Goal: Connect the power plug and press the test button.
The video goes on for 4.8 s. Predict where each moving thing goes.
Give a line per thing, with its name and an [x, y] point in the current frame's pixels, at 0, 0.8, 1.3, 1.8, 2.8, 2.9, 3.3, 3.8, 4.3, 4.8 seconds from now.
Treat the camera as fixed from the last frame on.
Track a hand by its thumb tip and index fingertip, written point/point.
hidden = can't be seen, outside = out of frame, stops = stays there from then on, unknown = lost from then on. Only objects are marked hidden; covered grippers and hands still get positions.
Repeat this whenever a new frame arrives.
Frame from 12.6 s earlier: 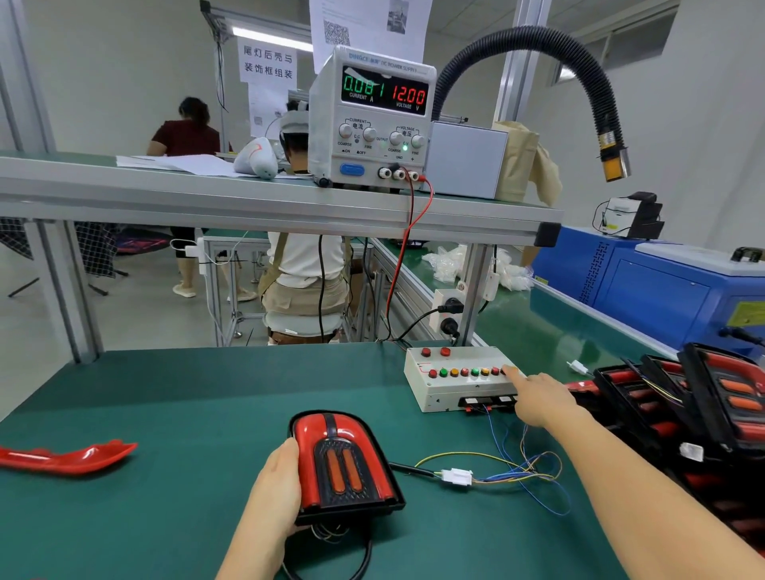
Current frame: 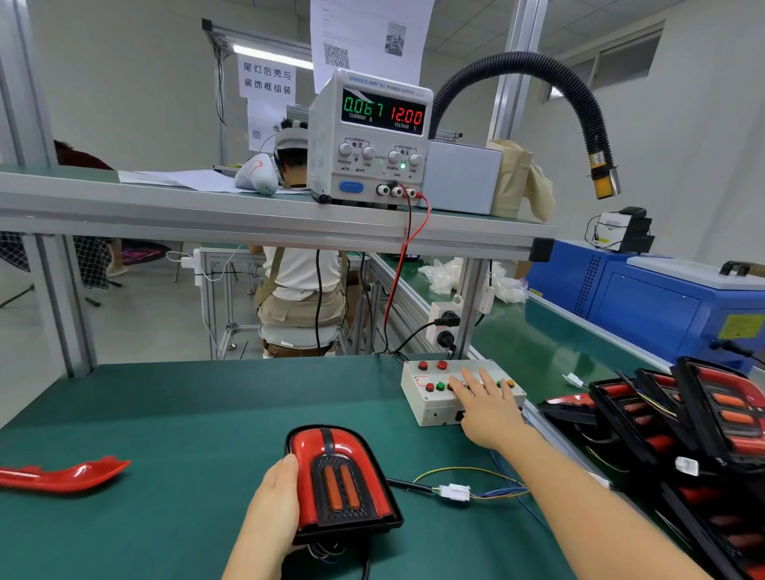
red and black taillight: hidden hidden hidden [341, 481] hidden hidden hidden [339, 481] [341, 479] [321, 485]
white plug with colored test wires: [460, 493] [460, 493] [460, 493] [460, 493] [460, 493] [460, 493] [460, 493] [460, 493] [458, 483] [451, 472]
right hand: [467, 410]/[451, 372] [459, 409]/[428, 373] [459, 408]/[427, 373] [461, 407]/[427, 374] [464, 404]/[427, 375] [465, 406]/[427, 374] [459, 407]/[433, 364] [456, 485]/[455, 495] [460, 476]/[456, 474] [467, 487]/[464, 472]

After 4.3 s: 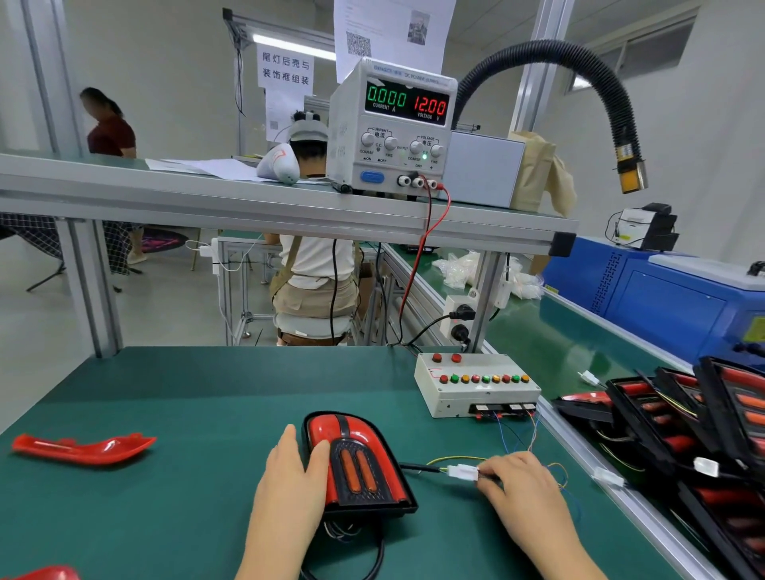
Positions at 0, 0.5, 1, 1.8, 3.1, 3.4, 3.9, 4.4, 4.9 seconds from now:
red and black taillight: [356, 464] [337, 468] stops
white plug with colored test wires: [470, 474] [464, 463] [454, 466] [457, 465] [453, 488] [455, 497] [459, 501] [463, 487] [465, 482]
left hand: [319, 437]/[286, 419] [437, 440]/[430, 417] [427, 458]/[429, 452] [453, 462]/[437, 445] [446, 487]/[422, 476] [445, 496]/[424, 482] [447, 497]/[424, 478] [448, 481]/[428, 474] [453, 477]/[429, 471]
right hand: [472, 467]/[469, 464] [479, 477]/[477, 463] [483, 485]/[478, 465] [468, 481]/[467, 470] [460, 481]/[453, 479] [460, 493]/[454, 492] [460, 497]/[455, 500] [466, 487]/[461, 491] [470, 482]/[467, 491]

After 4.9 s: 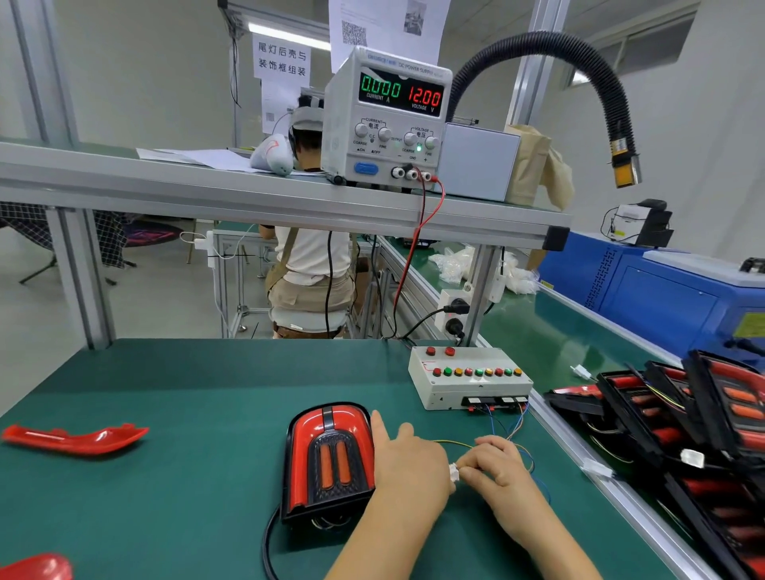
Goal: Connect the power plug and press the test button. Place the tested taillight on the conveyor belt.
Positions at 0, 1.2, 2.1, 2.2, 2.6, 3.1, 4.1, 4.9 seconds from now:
red and black taillight: [330, 458] [330, 458] [348, 446] [345, 448] [348, 441] [356, 419] [439, 409] [572, 341]
white plug with colored test wires: [455, 472] [479, 464] stops
left hand: [444, 468]/[421, 462] [275, 440]/[251, 487] [313, 433]/[342, 454] [333, 452]/[341, 449] [320, 471]/[338, 439] [334, 436]/[346, 423] [371, 402]/[386, 406] [463, 444]/[506, 485]
right hand: [461, 472]/[458, 481] [408, 449]/[415, 432] [356, 450]/[353, 444] [352, 446]/[352, 433] [421, 383]/[395, 388] [374, 452]/[358, 444] [442, 428]/[439, 427] [560, 345]/[564, 359]

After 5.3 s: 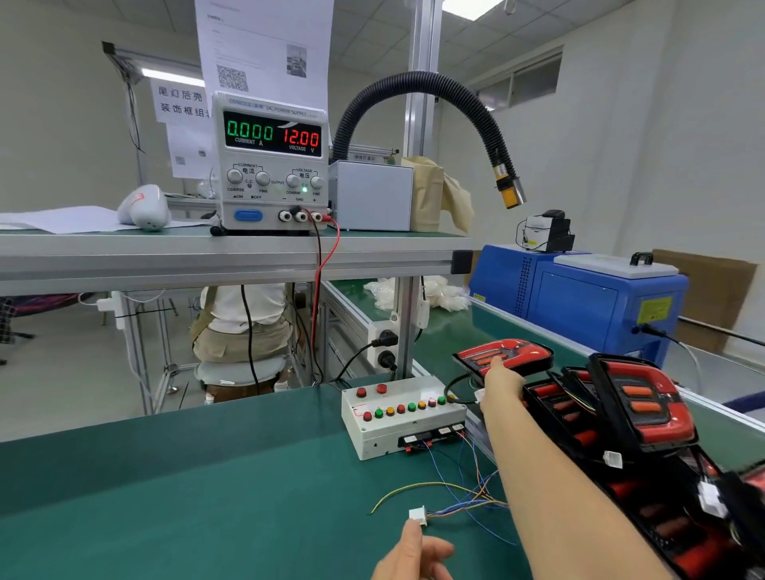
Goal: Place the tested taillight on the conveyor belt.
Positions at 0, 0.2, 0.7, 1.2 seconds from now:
red and black taillight: [503, 358] [496, 365] [478, 385] [484, 386]

